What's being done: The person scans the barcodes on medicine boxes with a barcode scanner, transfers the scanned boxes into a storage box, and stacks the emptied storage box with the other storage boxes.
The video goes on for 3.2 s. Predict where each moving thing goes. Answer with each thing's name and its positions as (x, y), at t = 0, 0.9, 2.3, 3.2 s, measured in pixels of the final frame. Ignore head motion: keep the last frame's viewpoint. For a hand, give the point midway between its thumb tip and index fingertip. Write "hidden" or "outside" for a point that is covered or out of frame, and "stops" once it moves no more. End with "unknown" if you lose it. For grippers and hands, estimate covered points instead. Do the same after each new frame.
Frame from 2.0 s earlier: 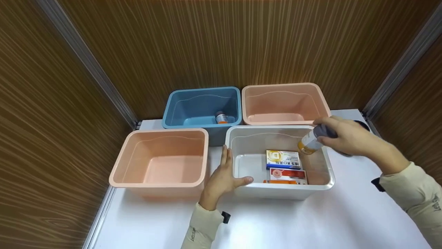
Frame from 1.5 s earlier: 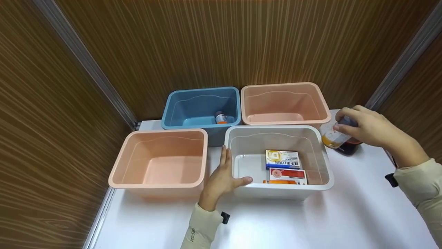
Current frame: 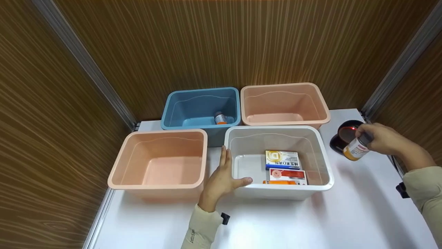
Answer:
dark-capped medicine bottle with white and yellow label: (358, 147) (348, 140) (344, 134) (329, 120)
right hand: (367, 142) (355, 131) (351, 126) (332, 110)

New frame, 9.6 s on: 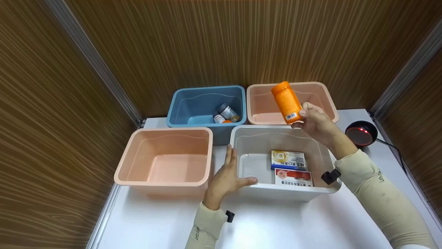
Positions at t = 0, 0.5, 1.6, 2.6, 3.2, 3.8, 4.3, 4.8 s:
orange medicine bottle: (287, 103) (299, 107) (338, 112) (353, 144) (360, 149) (354, 144) (349, 137) (361, 140)
right hand: (303, 113) (310, 103) (340, 101) (354, 139) (357, 138) (356, 137) (353, 132) (364, 133)

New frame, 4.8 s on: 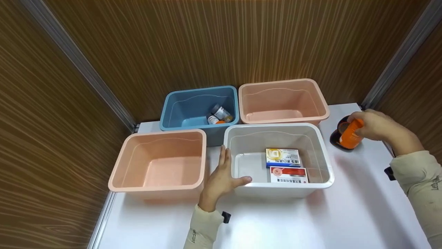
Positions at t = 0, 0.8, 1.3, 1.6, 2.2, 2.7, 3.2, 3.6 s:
orange medicine bottle: (352, 134) (347, 131) (350, 135) (349, 135) (346, 133) (352, 139) (345, 125) (301, 109)
right hand: (355, 127) (352, 122) (351, 124) (351, 124) (351, 126) (356, 133) (346, 117) (303, 100)

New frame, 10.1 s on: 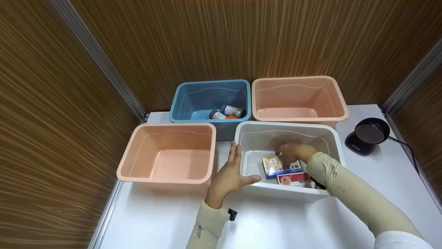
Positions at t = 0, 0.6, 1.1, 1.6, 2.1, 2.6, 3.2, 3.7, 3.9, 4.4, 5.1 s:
white, yellow and blue vitamin D box: (282, 166) (270, 160) (273, 146) (291, 146) (321, 142) (374, 148) (382, 162) (368, 172) (370, 161) (371, 131) (332, 85)
right hand: (285, 160) (281, 155) (277, 138) (297, 135) (336, 133) (392, 141) (400, 155) (379, 163) (386, 153) (389, 126) (346, 83)

